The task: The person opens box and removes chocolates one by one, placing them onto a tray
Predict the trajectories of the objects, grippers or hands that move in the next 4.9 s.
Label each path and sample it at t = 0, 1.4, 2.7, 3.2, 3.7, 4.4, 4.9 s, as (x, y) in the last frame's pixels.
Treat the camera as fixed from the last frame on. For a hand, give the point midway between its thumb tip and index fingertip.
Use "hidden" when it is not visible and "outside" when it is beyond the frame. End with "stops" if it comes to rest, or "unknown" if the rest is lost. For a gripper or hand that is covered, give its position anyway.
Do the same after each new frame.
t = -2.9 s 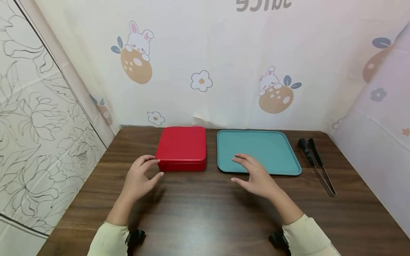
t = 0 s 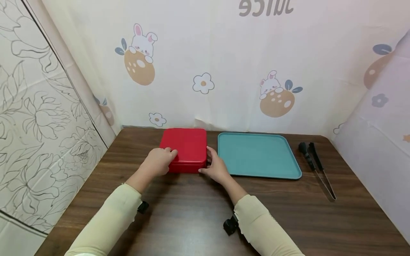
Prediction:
red square box lid: (184, 145) (183, 139) (179, 139) (177, 136) (176, 135) (177, 142) (183, 136)
left hand: (176, 163) (170, 152) (165, 150) (160, 146) (156, 140) (156, 143) (160, 141)
right hand: (208, 158) (210, 157) (200, 142) (201, 136) (205, 136) (209, 140) (215, 134)

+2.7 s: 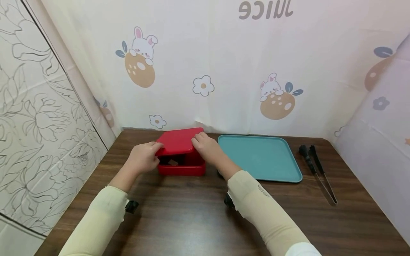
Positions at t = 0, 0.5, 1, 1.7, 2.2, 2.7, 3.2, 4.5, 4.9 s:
red square box lid: (179, 142) (177, 138) (175, 138) (177, 145) (183, 139) (182, 141) (182, 143) (160, 156) (149, 156)
left hand: (165, 153) (160, 148) (156, 142) (156, 145) (160, 143) (159, 141) (158, 142) (137, 158) (125, 159)
right hand: (200, 144) (201, 138) (205, 138) (209, 142) (215, 136) (214, 134) (215, 139) (234, 160) (257, 161)

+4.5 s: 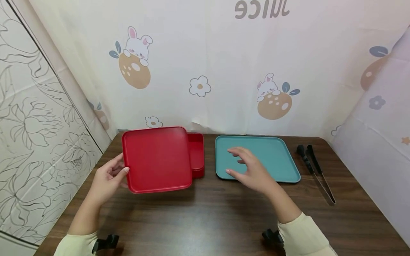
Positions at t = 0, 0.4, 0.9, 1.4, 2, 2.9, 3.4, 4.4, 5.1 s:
red square box lid: (157, 159) (145, 159) (133, 160) (122, 164) (116, 166) (123, 164) (125, 165) stops
left hand: (132, 161) (121, 163) (108, 165) (95, 168) (90, 165) (100, 162) (104, 163) (107, 168) (115, 159)
right hand: (233, 162) (255, 163) (282, 165) (312, 173) (335, 175) (330, 173) stops

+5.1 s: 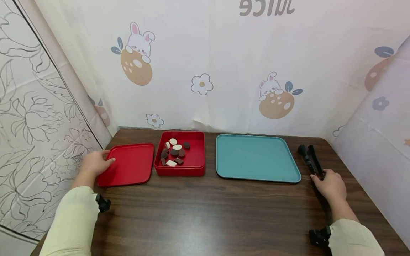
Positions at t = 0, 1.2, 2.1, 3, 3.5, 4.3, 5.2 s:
black-tipped metal tongs: (317, 173) (306, 159) (281, 156) (255, 159) (238, 159) (214, 157) (204, 156)
left hand: (116, 157) (132, 158) (144, 160) (158, 159) (166, 157) stops
right hand: (328, 173) (318, 163) (292, 161) (268, 164) (250, 162) (228, 160) (213, 157)

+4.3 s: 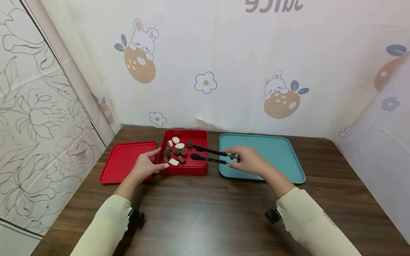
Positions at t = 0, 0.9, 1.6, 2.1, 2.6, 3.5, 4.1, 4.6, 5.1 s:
black-tipped metal tongs: (218, 156) (207, 156) (203, 155) (203, 154) (206, 152) (216, 149) (232, 150) (246, 153) (253, 154)
brown rectangular chocolate: (181, 160) (181, 160) (181, 160) (180, 158) (181, 156) (187, 148) (204, 145) (218, 146) (228, 144)
right hand: (231, 159) (216, 157) (213, 157) (213, 157) (216, 153) (229, 151) (249, 153) (261, 157) (267, 157)

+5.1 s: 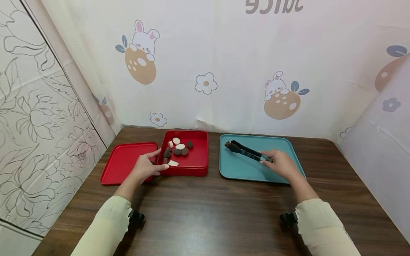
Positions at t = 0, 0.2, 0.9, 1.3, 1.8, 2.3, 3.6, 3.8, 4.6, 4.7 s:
black-tipped metal tongs: (253, 154) (253, 152) (250, 148) (247, 146) (227, 147) (211, 150) (197, 157) stops
right hand: (267, 158) (266, 156) (263, 152) (261, 153) (242, 153) (227, 155) (209, 158) stops

